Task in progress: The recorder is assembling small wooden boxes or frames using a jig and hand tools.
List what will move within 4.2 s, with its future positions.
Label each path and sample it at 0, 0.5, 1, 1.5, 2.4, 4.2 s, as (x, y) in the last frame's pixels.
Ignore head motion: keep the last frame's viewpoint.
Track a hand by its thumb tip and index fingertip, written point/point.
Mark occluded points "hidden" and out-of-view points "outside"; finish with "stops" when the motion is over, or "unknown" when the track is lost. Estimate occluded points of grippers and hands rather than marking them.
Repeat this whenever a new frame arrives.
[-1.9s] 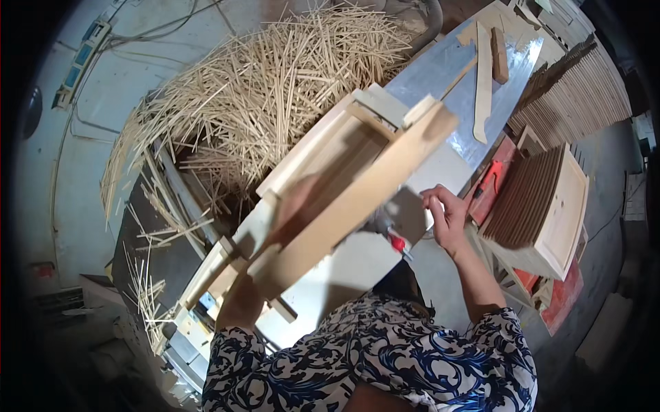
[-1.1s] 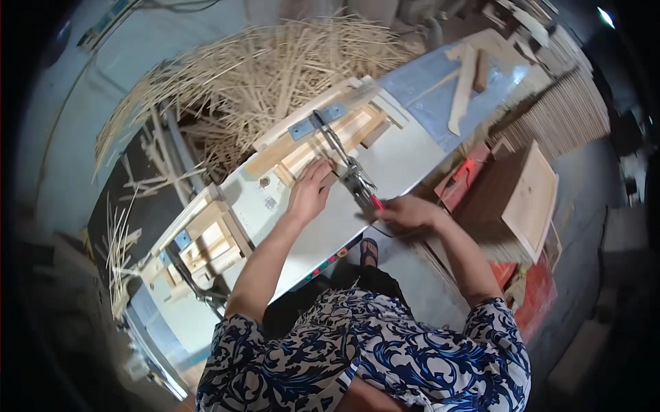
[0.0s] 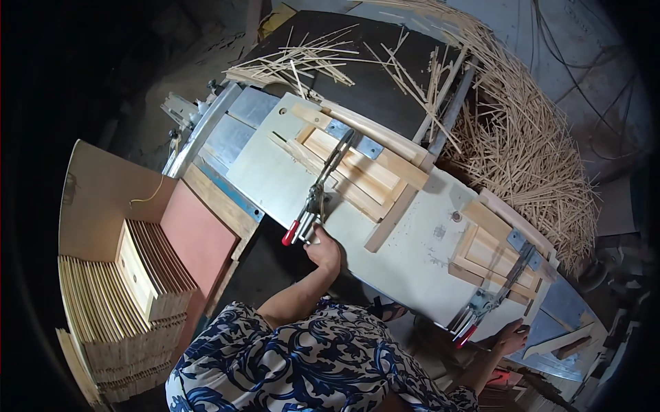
sliding saw table with white jig board: (412, 229) (412, 228) (412, 233) (466, 274) (488, 278) (513, 281)
left hand: (322, 224)/(318, 239) (316, 219)/(312, 233) (303, 212)/(300, 228) (475, 319)/(463, 316) (445, 288)/(425, 301) (478, 309)/(471, 309)
right hand: (527, 320)/(534, 329) (513, 313)/(526, 312) (505, 303)/(517, 295) (508, 323)/(516, 309) (559, 342)/(553, 347) (570, 340)/(569, 343)

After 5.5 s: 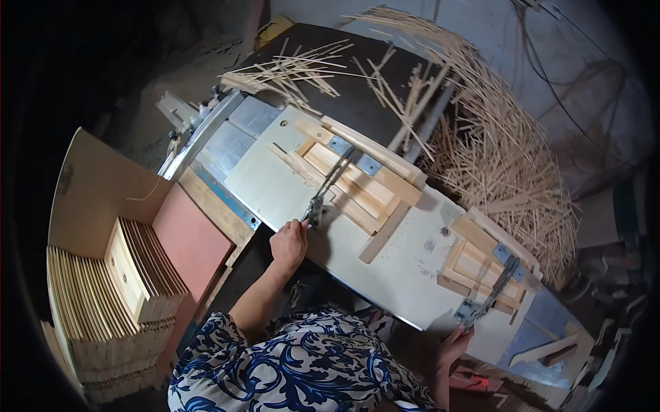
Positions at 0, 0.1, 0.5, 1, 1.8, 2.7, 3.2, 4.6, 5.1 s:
wooden framed panel with dark knots: (356, 178) (356, 178) (356, 178) (356, 178) (362, 163) (190, 215) (140, 278) (126, 262) (126, 262)
wooden framed panel with striped grain: (489, 266) (489, 266) (489, 266) (489, 266) (489, 266) (489, 266) (489, 266) (489, 266) (498, 239)
red-handled toggle clamp with wooden bar: (323, 193) (324, 188) (317, 192) (307, 199) stops
left hand: (311, 222)/(302, 230) (311, 220)/(300, 227) (279, 198)/(289, 222) (262, 191)/(287, 206) (234, 258)/(243, 259) (171, 267)/(167, 251) (166, 316)/(165, 305) (301, 152)/(313, 159) (488, 222)/(494, 211)
right hand: (468, 326)/(477, 322) (468, 330)/(476, 326) (471, 347)/(480, 340) (541, 264)/(558, 245) (398, 158)/(411, 153) (231, 99)/(236, 80) (156, 238)/(161, 218) (381, 316)/(380, 318) (490, 392)/(487, 383)

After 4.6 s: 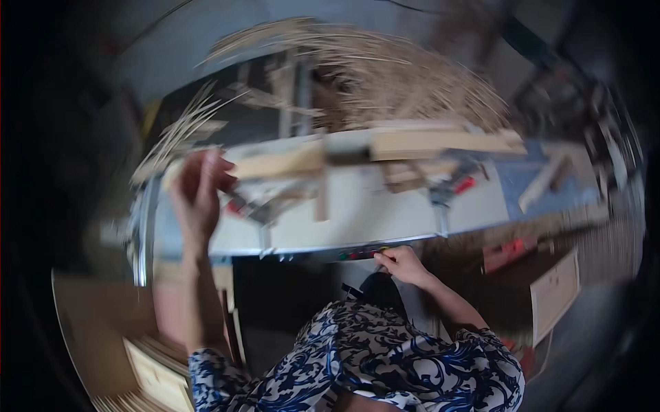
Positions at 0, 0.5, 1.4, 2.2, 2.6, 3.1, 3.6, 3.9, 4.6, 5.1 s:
wooden framed panel with striped grain: (428, 152) (448, 139) (264, 111) (293, 183) (273, 172) (280, 172) stops
pale wooden framed panel: (555, 294) (555, 294) hidden hidden hidden (567, 279) (585, 287) (522, 177) (393, 113) (428, 158)
red-handled toggle clamp with wooden bar: (452, 177) (452, 177) (452, 177) (452, 177) (452, 177) (452, 177) (452, 177) (452, 177) (452, 177) (451, 201)
red-handled toggle clamp with wooden bar: (253, 201) (253, 201) (253, 201) (266, 199) (272, 203) (264, 184) (257, 186) stops
left hand: (222, 153)/(234, 156) (408, 131)/(408, 121) (199, 201)/(206, 210) (272, 245)/(258, 244) (284, 234)/(275, 243) (279, 211)/(266, 205) (479, 206)/(474, 210) (481, 115)/(490, 120) (387, 99)/(384, 97) (428, 136)/(415, 133)
right hand: (384, 259)/(386, 262) (525, 243)/(516, 240) (286, 80)/(292, 73) (287, 143)/(286, 135) (270, 136)/(273, 127) (544, 277)/(556, 272) (571, 322)/(584, 315) (506, 261)/(519, 259) (473, 208)/(485, 201) (473, 212)/(484, 203)

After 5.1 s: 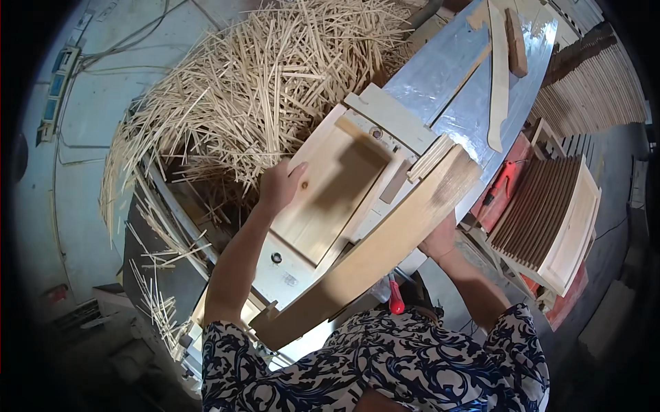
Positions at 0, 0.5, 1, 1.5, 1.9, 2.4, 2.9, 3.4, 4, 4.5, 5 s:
pale wooden framed panel: (330, 187) (313, 184) (327, 192) (336, 195) stops
red-handled toggle clamp with wooden bar: (382, 273) (365, 292) (365, 250) (376, 233) stops
sliding saw table with white jig board: (299, 263) (299, 263) (299, 263) (312, 292) (303, 282) (306, 282) (311, 283) (328, 279) (356, 245) (380, 196) (405, 180)
left hand: (308, 169)/(294, 176) (335, 253)/(320, 234) (361, 242)/(357, 219) (321, 332)/(331, 331) (294, 344)/(308, 339) (293, 350)/(305, 344) (287, 351)/(306, 347) (313, 348)/(317, 333) (404, 214)/(414, 228) (378, 227)/(393, 247) (386, 229)/(391, 244)
right hand: (419, 218)/(426, 199) (415, 261)/(417, 251) (418, 276)/(432, 273) (477, 147)/(487, 138) (451, 129)/(469, 116) (441, 128)/(452, 120) (431, 143)/(431, 129) (422, 144)/(412, 127) (491, 60)/(483, 56) (479, 59)/(477, 50) (470, 60)/(474, 57)

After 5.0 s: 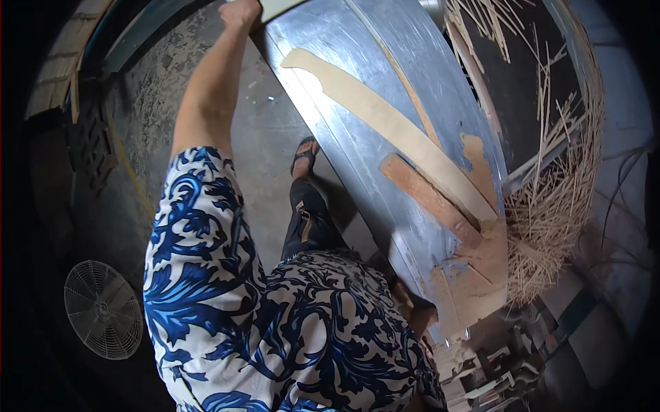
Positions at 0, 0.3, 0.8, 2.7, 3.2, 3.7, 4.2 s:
sliding saw table with white jig board: (284, 6) (379, 146) outside outside stops
left hand: outside/(239, 8) outside/(239, 8) (263, 12)/(245, 29) outside outside unknown
right hand: (435, 303)/(436, 313) (439, 315)/(435, 324) (444, 331)/(437, 331) (246, 4)/(243, 7) outside unknown

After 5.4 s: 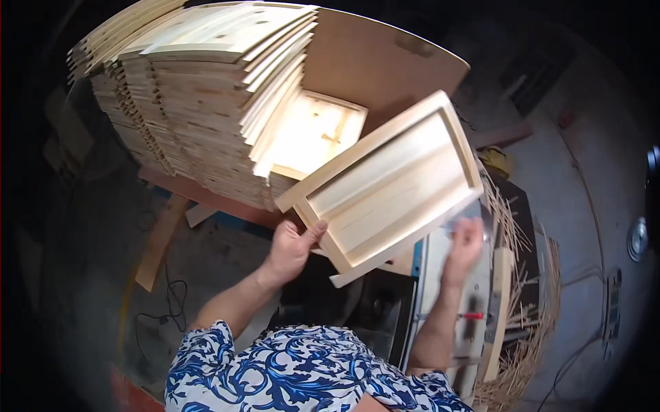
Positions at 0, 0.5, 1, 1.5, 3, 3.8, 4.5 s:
wooden framed panel with striped grain: (384, 187) (322, 144) (331, 132) (331, 132) (331, 132) (331, 132) hidden
pale wooden framed panel: outside outside outside outside (478, 321) (451, 325) (480, 311)
red-handled toggle clamp with wooden bar: (473, 316) (473, 316) (473, 316) (473, 316) (472, 322) (456, 320) (457, 284)
left hand: (332, 227)/(340, 221) (308, 185)/(315, 199) (324, 197)/(326, 214) (548, 368)/(550, 364) (481, 322)/(482, 315) (447, 328)/(443, 312) (441, 305)/(433, 298)
right hand: (467, 221)/(476, 214) (363, 136)/(370, 135) (376, 226)/(382, 219) outside (507, 314)/(512, 308) (490, 323)/(494, 318) outside

